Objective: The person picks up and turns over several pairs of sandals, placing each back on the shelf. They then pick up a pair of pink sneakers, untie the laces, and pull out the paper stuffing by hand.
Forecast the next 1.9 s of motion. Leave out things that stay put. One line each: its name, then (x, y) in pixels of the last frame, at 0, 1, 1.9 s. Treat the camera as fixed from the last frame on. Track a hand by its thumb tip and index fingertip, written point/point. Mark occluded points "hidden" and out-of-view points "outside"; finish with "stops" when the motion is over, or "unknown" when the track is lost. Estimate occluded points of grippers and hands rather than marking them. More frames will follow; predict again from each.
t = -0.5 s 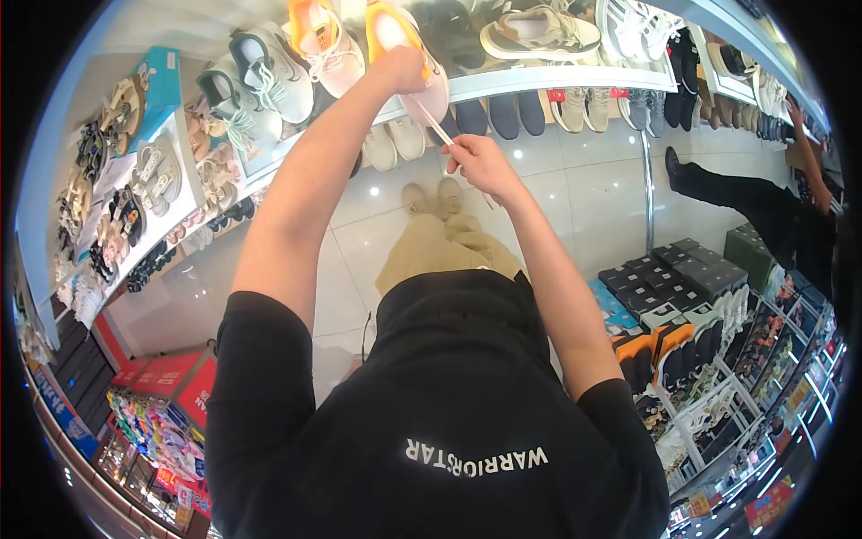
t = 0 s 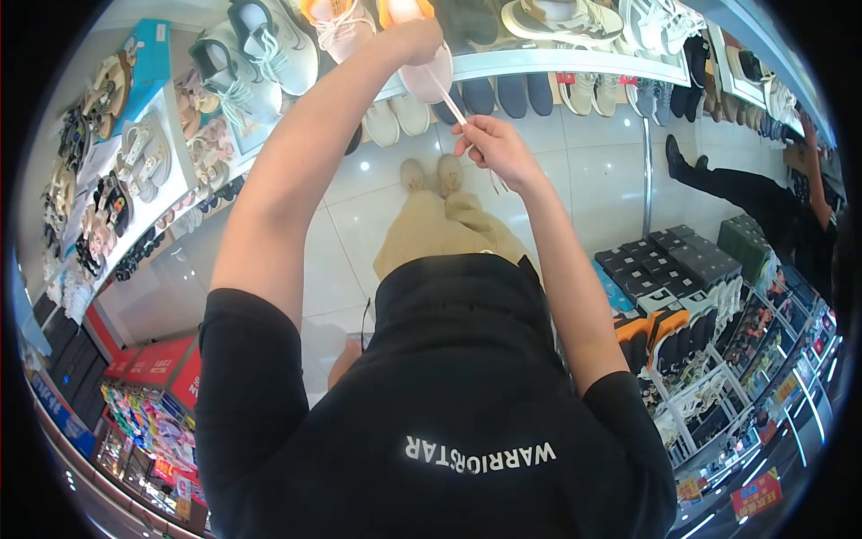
left hand: (426, 54)/(423, 51) (419, 59)/(425, 62) (372, 30)/(376, 37)
right hand: (466, 127)/(453, 135) (425, 72)/(421, 91) (472, 27)/(474, 43)

